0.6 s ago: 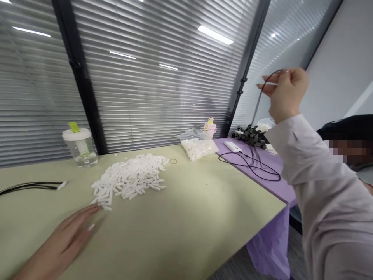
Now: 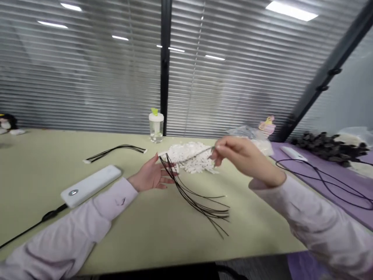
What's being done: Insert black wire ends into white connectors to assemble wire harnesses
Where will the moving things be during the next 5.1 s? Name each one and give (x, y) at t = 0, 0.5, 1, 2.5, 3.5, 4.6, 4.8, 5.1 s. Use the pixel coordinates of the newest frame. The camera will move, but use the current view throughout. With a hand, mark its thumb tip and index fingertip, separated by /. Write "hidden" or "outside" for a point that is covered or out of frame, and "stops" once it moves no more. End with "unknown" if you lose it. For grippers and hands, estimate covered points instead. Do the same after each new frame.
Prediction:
black wire bundle with white connector: (192, 198) (191, 207) (193, 203) (188, 190) (188, 204) (183, 205) (178, 205) (181, 207)
small white connector: hidden hidden hidden hidden (176, 193) (173, 203) (173, 205) (173, 199)
left hand: (162, 154)/(176, 168) (163, 174)/(159, 180) (171, 174)/(170, 181) (169, 190)/(171, 192) (177, 197)/(177, 200) (174, 203)/(174, 206) (174, 207)/(176, 207) (175, 202)/(171, 208)
right hand: (218, 148)/(216, 155) (195, 194)/(191, 196) (176, 182)/(180, 186) (176, 173)/(181, 173) (180, 187)/(173, 188) (182, 200)/(181, 206) stops

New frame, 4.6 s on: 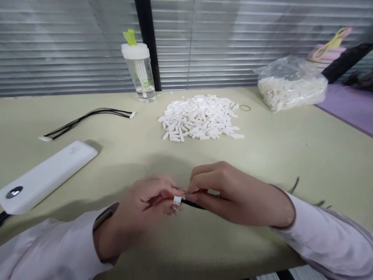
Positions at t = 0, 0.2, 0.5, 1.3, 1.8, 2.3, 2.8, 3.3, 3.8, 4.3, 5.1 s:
black wire bundle with white connector: (195, 205) (186, 203) (193, 205) (226, 196) (223, 197) (223, 196) (209, 200) (207, 201) (207, 203) (206, 212) (203, 212)
small white connector: (177, 201) (178, 203) (177, 194) (170, 171) (169, 169) (170, 170) (172, 172) (174, 173) (176, 177) (180, 185) (177, 182)
left hand: (179, 201)/(180, 206) (180, 205)/(183, 205) (181, 199)/(175, 209) (176, 177)/(172, 188) (176, 176)/(172, 188) (176, 176)/(171, 189) (177, 179)/(173, 190) (179, 181)/(175, 191) (180, 184)/(174, 198) (183, 191)/(177, 207) (182, 189)/(178, 202)
right hand: (192, 200)/(192, 207) (194, 202)/(196, 209) (191, 197)/(193, 200) (300, 87)/(306, 81) (215, 162)/(210, 166) (236, 131)/(234, 107) (197, 170)/(194, 175) (198, 173)/(196, 178) (195, 174)/(197, 183) (193, 177)/(190, 180) (187, 177)/(185, 181)

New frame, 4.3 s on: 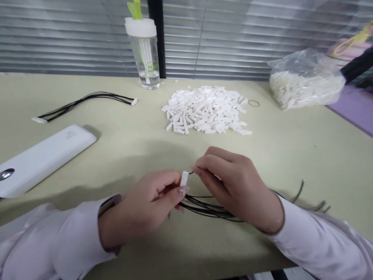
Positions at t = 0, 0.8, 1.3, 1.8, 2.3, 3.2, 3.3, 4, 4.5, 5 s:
black wire bundle with white connector: (213, 209) (208, 209) (208, 202) (228, 196) (203, 192) (220, 189) (223, 190) (213, 192) stops
small white connector: (184, 180) (181, 176) (180, 169) (171, 161) (170, 160) (173, 161) (172, 161) (175, 163) (176, 165) (177, 167)
left hand: (188, 186)/(180, 202) (186, 184)/(181, 197) (188, 174)/(181, 191) (178, 164)/(174, 180) (176, 163)/(176, 177) (181, 164)/(176, 181) (181, 164)/(176, 182) (182, 166)/(179, 181) (184, 170)/(178, 185) (185, 174)/(177, 188)
right hand: (199, 172)/(196, 175) (192, 171)/(190, 175) (193, 165)/(191, 169) (232, 148)/(243, 128) (202, 182)/(199, 188) (254, 137)/(244, 128) unknown

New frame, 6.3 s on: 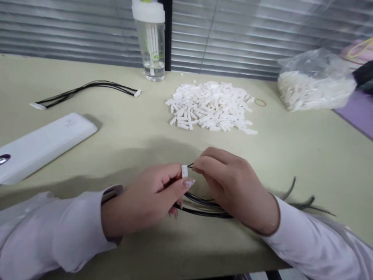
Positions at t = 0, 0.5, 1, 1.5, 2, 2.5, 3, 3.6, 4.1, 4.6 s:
black wire bundle with white connector: (210, 207) (238, 206) (232, 204) (231, 196) (214, 179) (203, 187) (218, 186) (224, 190) (217, 188) (215, 188)
small white connector: (185, 172) (181, 167) (181, 164) (180, 162) (174, 153) (177, 157) (174, 154) (178, 156) stops
left hand: (192, 180)/(181, 195) (193, 178)/(178, 196) (189, 174)/(179, 189) (185, 167)/(178, 182) (180, 157)/(177, 171) (179, 162)/(175, 177) (179, 158)/(173, 175) (182, 159)/(179, 176) stops

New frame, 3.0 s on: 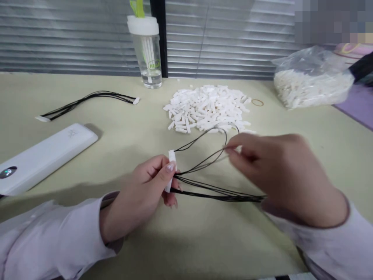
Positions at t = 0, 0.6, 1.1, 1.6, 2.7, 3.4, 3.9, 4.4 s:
black wire bundle with white connector: (216, 188) (220, 192) (214, 190) (212, 191) (216, 182) (199, 182) (214, 182) (217, 188)
left hand: (176, 162)/(172, 179) (179, 163)/(177, 180) (180, 163)/(178, 180) (180, 163)/(178, 182) (175, 158)/(173, 174) (179, 162)/(176, 178) (180, 162)/(176, 179) (182, 168)/(177, 184)
right hand: (235, 151)/(234, 155) (240, 146)/(236, 119) (215, 163)/(218, 167) (213, 167)/(210, 167) (250, 155)/(253, 157) (200, 179)/(203, 187) (265, 133)/(257, 126) (261, 128)/(257, 123)

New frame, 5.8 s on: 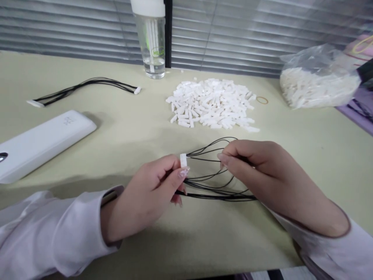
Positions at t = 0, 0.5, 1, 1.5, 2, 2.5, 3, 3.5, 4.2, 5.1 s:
black wire bundle with white connector: (216, 187) (210, 196) (219, 181) (210, 169) (203, 173) (206, 179) (221, 179) (216, 185) stops
small white connector: (184, 161) (188, 170) (180, 155) (174, 149) (178, 154) (182, 156) (179, 153) (183, 158) stops
left hand: (188, 169)/(180, 185) (191, 177)/(185, 195) (185, 162)/(180, 178) (180, 155)/(179, 168) (184, 161)/(178, 177) (187, 162)/(181, 179) (184, 157)/(178, 175) (187, 164)/(181, 181) stops
right hand: (227, 162)/(236, 176) (208, 170)/(206, 177) (240, 156)/(247, 153) (222, 172)/(225, 181) (201, 177)/(197, 189) (201, 174)/(207, 190) (290, 119)/(282, 105) (226, 157)/(223, 158) (229, 162)/(228, 165) (222, 163)/(222, 168)

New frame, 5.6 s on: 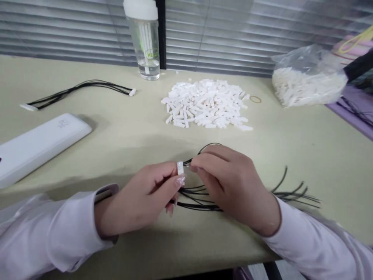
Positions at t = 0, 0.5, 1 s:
black wire bundle with white connector: (203, 196) (197, 173) (195, 172)
small white connector: (180, 169) (170, 153) (170, 153)
left hand: (185, 175)/(178, 193) (174, 158)/(173, 173) (176, 157)/(173, 172)
right hand: (203, 167)/(194, 171) (208, 184)/(217, 192) (204, 181)/(207, 190)

